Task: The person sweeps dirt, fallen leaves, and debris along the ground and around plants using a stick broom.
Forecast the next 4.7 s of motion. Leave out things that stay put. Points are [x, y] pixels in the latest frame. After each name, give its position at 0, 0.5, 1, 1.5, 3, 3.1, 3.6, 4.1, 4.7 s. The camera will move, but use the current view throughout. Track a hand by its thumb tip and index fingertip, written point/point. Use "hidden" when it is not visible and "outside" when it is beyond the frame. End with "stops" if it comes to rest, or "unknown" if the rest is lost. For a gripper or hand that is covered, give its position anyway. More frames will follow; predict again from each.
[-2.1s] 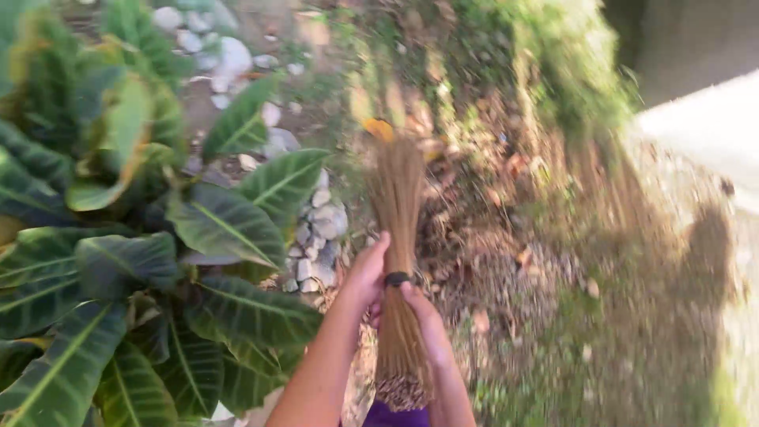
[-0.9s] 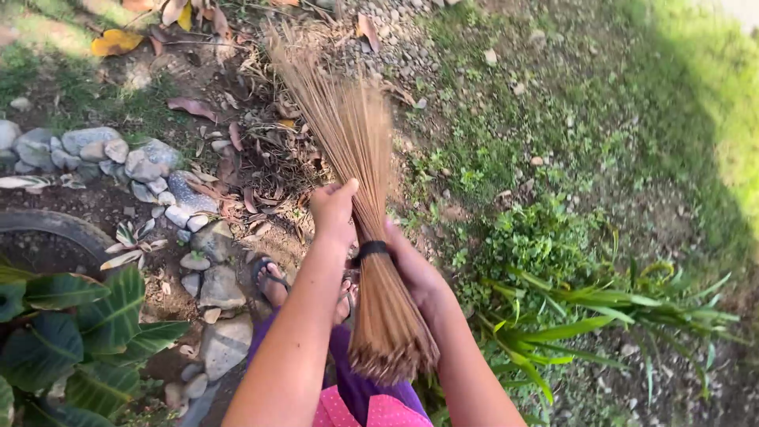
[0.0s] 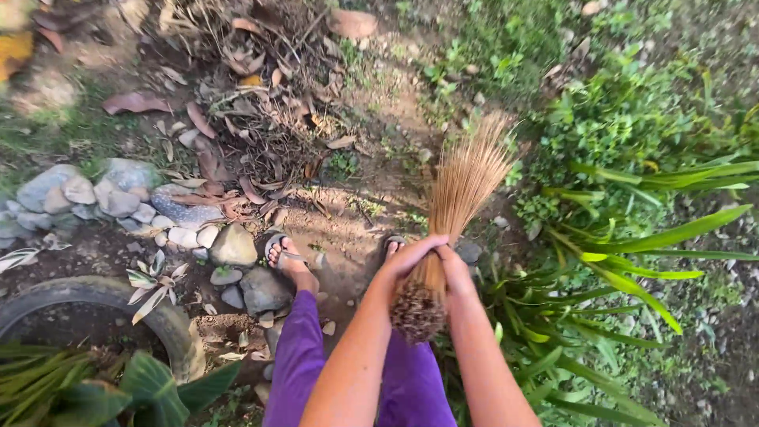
stick broom: [446, 225] [152, 135] [316, 191] [369, 212] [262, 253] [237, 216] [265, 163] [303, 188] [298, 200]
pile of dry leaves and twigs: [255, 101] [220, 21] outside stops
left hand: [437, 236]/[445, 251] [166, 163]/[175, 166] [308, 214]/[320, 220] [355, 219]/[357, 230] [269, 259]/[275, 250] [254, 245]/[243, 228] [278, 175]/[270, 171] [315, 192]/[326, 186] [324, 220]/[314, 207]
right hand: [436, 241]/[419, 243] [166, 167]/[161, 169] [307, 219]/[305, 220] [362, 231]/[349, 231] [278, 263]/[269, 268] [257, 247]/[250, 246] [279, 180]/[278, 174] [324, 192]/[320, 171] [334, 220]/[321, 192]

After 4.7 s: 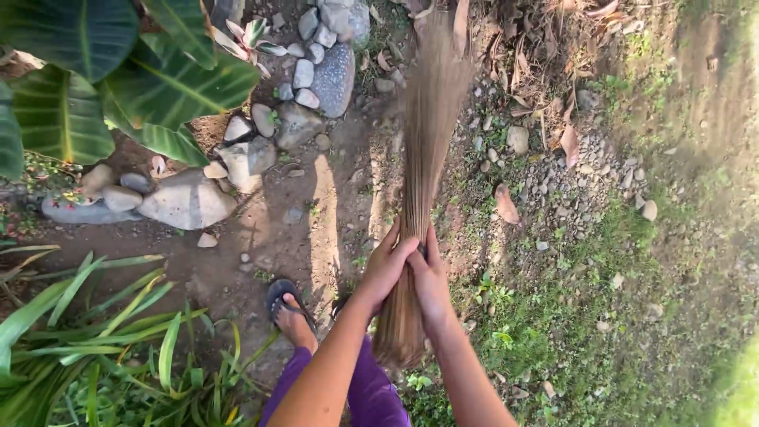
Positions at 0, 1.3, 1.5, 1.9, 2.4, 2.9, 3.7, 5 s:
stick broom: [416, 208] [463, 155] [468, 97] [472, 92] [475, 102] [456, 59] [529, 160] [636, 121]
left hand: [413, 241]/[404, 221] [471, 164]/[459, 167] [460, 126]/[455, 125] [472, 104]/[468, 116] [474, 114]/[476, 136] [459, 67]/[450, 73] [542, 178]/[519, 191] [619, 134]/[598, 156]
right hand: [410, 248]/[419, 225] [463, 183]/[459, 172] [459, 135]/[481, 118] [466, 120]/[474, 117] [473, 126]/[481, 119] [449, 95]/[453, 92] [521, 193]/[501, 191] [641, 124]/[625, 130]

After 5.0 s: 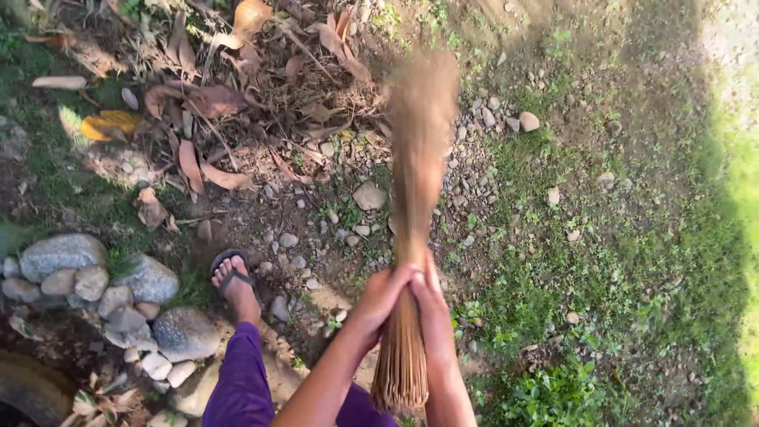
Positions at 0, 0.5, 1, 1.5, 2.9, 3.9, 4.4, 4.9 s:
stick broom: [413, 237] [348, 204] [264, 182] [286, 136] [449, 177] outside outside outside
pile of dry leaves and twigs: [267, 89] [267, 89] [267, 89] [172, 20] outside stops
left hand: [409, 269]/[415, 279] [361, 255]/[368, 263] [256, 195]/[255, 218] [272, 153]/[307, 175] [443, 186]/[441, 207] [317, 22]/[319, 43] [316, 4]/[324, 32] [324, 2]/[330, 40]
right hand: [409, 278]/[412, 252] [373, 260]/[370, 240] [264, 200]/[263, 190] [296, 164]/[312, 150] [441, 195]/[445, 184] [309, 11]/outside [316, 1]/outside [327, 4]/[336, 4]

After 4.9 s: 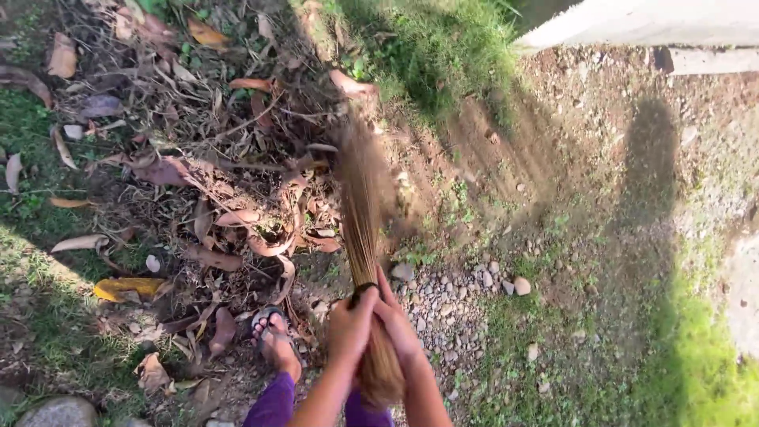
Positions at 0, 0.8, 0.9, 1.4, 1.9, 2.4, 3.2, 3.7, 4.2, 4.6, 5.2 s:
stick broom: [363, 261] [373, 135] [378, 132] [265, 419] [356, 291] [421, 290] [509, 185] [531, 175] [525, 166] [509, 199] [501, 164]
pile of dry leaves and twigs: [219, 172] [219, 172] [219, 172] [219, 172] [254, 169] [210, 36] stops
left hand: [375, 289]/[371, 300] [349, 196]/[372, 196] [314, 219]/[341, 205] outside/[274, 416] [376, 332]/[365, 292] [414, 321]/[403, 303] [452, 298]/[447, 286] [470, 295]/[468, 284] [465, 293]/[467, 285] [461, 293]/[462, 285] [452, 299]/[453, 287]
right hand: [379, 297]/[382, 268] [389, 186]/[391, 148] [402, 177]/[388, 161] [327, 404]/[307, 382] [385, 311]/[372, 274] [446, 276]/[440, 283] [540, 223]/[525, 192] [552, 211]/[544, 173] [555, 197]/[545, 166] [523, 191]/[512, 196] [510, 167]/[501, 168]

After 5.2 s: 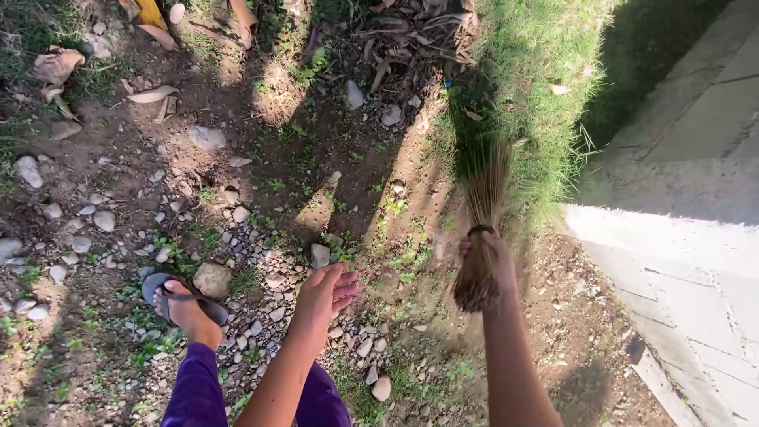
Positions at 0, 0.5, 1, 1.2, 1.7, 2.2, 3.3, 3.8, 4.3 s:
stick broom: [482, 225] [303, 218] [180, 272] [132, 273] outside outside outside outside [151, 34]
left hand: [338, 267]/[349, 266] [266, 178]/[296, 184] [123, 224]/[158, 240] outside/[18, 218] outside outside outside outside/[1, 235] [108, 198]/[159, 190]
right hand: [485, 231]/[477, 231] [299, 341]/[339, 245] [171, 191]/[204, 197] [178, 173]/[183, 198] outside [20, 116]/[23, 146] outside [10, 206]/[28, 226] [147, 105]/[180, 86]

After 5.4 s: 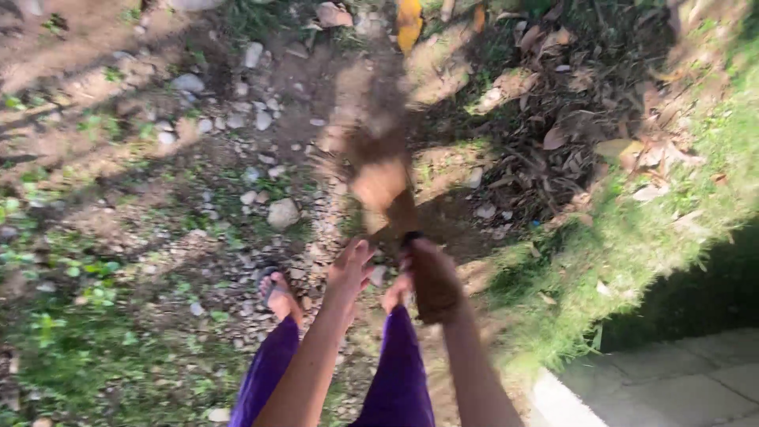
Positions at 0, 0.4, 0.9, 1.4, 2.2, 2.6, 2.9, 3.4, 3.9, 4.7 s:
stick broom: [403, 223] [558, 180] [568, 140] [360, 56] [437, 7] outside outside [368, 52] outside outside
pile of dry leaves and twigs: [551, 142] [601, 140] [608, 130] [566, 115] stops
left hand: [360, 243]/[359, 239] [467, 218]/[459, 217] [464, 180]/[457, 188] [331, 59]/[341, 90] [375, 46]/[379, 66] outside outside [379, 62]/[375, 73] [377, 23]/[386, 60] outside
right hand: [418, 245]/[407, 245] [531, 216]/[538, 206] [545, 158]/[542, 154] [364, 63]/[355, 75] [422, 23]/[439, 28] outside/[431, 4] outside [385, 78]/[380, 71] [411, 18]/[413, 27] outside

